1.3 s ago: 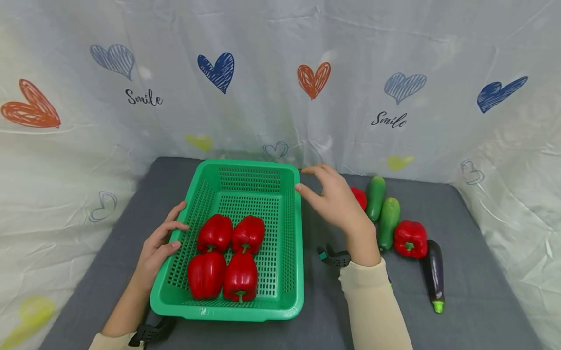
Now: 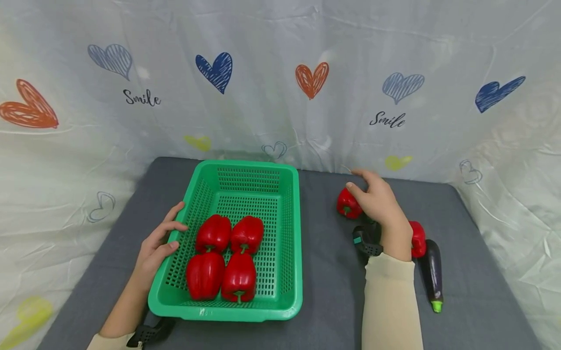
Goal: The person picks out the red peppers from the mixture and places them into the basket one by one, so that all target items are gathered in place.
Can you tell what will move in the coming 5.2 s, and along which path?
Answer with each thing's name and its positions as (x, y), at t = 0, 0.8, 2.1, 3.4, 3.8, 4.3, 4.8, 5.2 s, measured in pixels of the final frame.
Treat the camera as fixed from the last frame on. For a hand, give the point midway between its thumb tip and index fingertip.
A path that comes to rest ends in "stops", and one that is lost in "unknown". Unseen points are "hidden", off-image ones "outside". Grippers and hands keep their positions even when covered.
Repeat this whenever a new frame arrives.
red bell pepper: (349, 202) (349, 202) (347, 203) (346, 197) (343, 193) (340, 189) (339, 187) (337, 184)
right hand: (349, 178) (342, 188) (337, 196) (337, 188) (335, 185) (330, 183) (328, 182) (327, 179)

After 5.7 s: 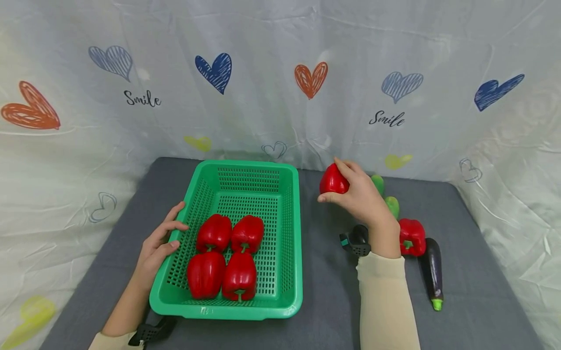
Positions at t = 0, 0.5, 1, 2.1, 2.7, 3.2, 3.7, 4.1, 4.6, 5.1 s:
red bell pepper: (334, 182) (332, 179) (328, 178) (305, 179) (290, 180) (277, 179) (262, 175) (256, 173) (245, 172) (231, 174)
right hand: (324, 176) (321, 175) (317, 174) (292, 183) (281, 186) (269, 191) (254, 191) (249, 192) (238, 193) (226, 194)

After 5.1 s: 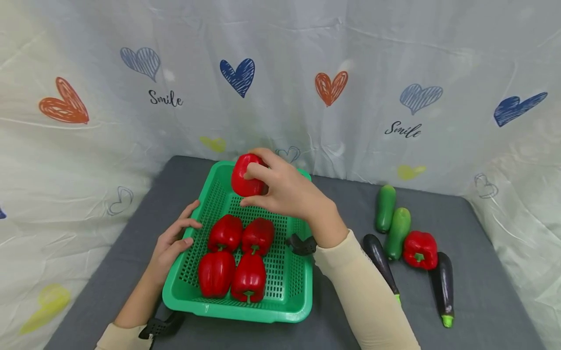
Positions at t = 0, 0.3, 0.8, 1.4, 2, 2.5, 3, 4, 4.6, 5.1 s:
red bell pepper: (249, 175) (242, 178) (237, 182) (235, 185) (237, 186) (237, 189) (236, 192) (235, 194) (233, 197) (231, 199)
right hand: (243, 195) (237, 197) (230, 198) (227, 198) (228, 188) (230, 191) (228, 193) (228, 194) (227, 196) (225, 200)

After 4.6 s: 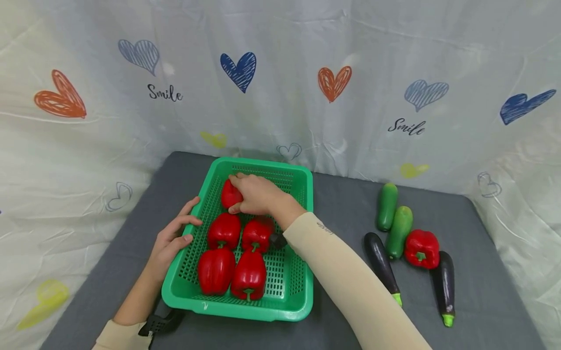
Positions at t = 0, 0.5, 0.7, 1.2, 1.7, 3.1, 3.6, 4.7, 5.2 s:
right hand: (227, 193) (225, 198) (225, 197) (227, 195) (227, 191) (234, 181) (235, 185) (244, 187) (244, 190)

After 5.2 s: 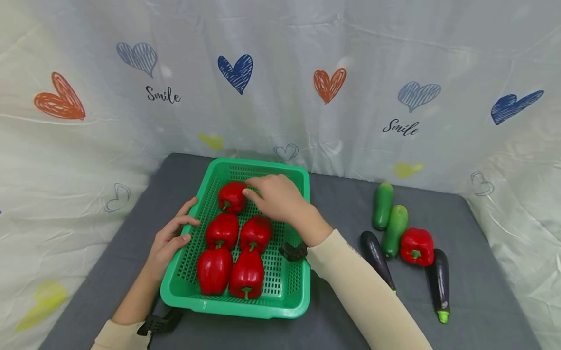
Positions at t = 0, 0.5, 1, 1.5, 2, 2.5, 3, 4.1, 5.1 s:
right hand: (242, 190) (243, 190) (249, 188) (257, 188) (263, 187) (277, 185) (293, 187) (341, 203) (395, 223)

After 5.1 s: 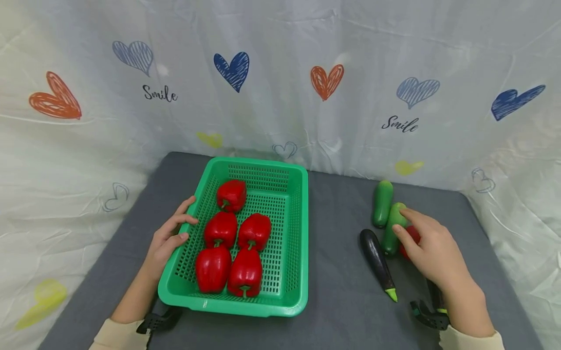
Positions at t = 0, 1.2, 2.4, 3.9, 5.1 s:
right hand: (394, 221) (414, 235) stops

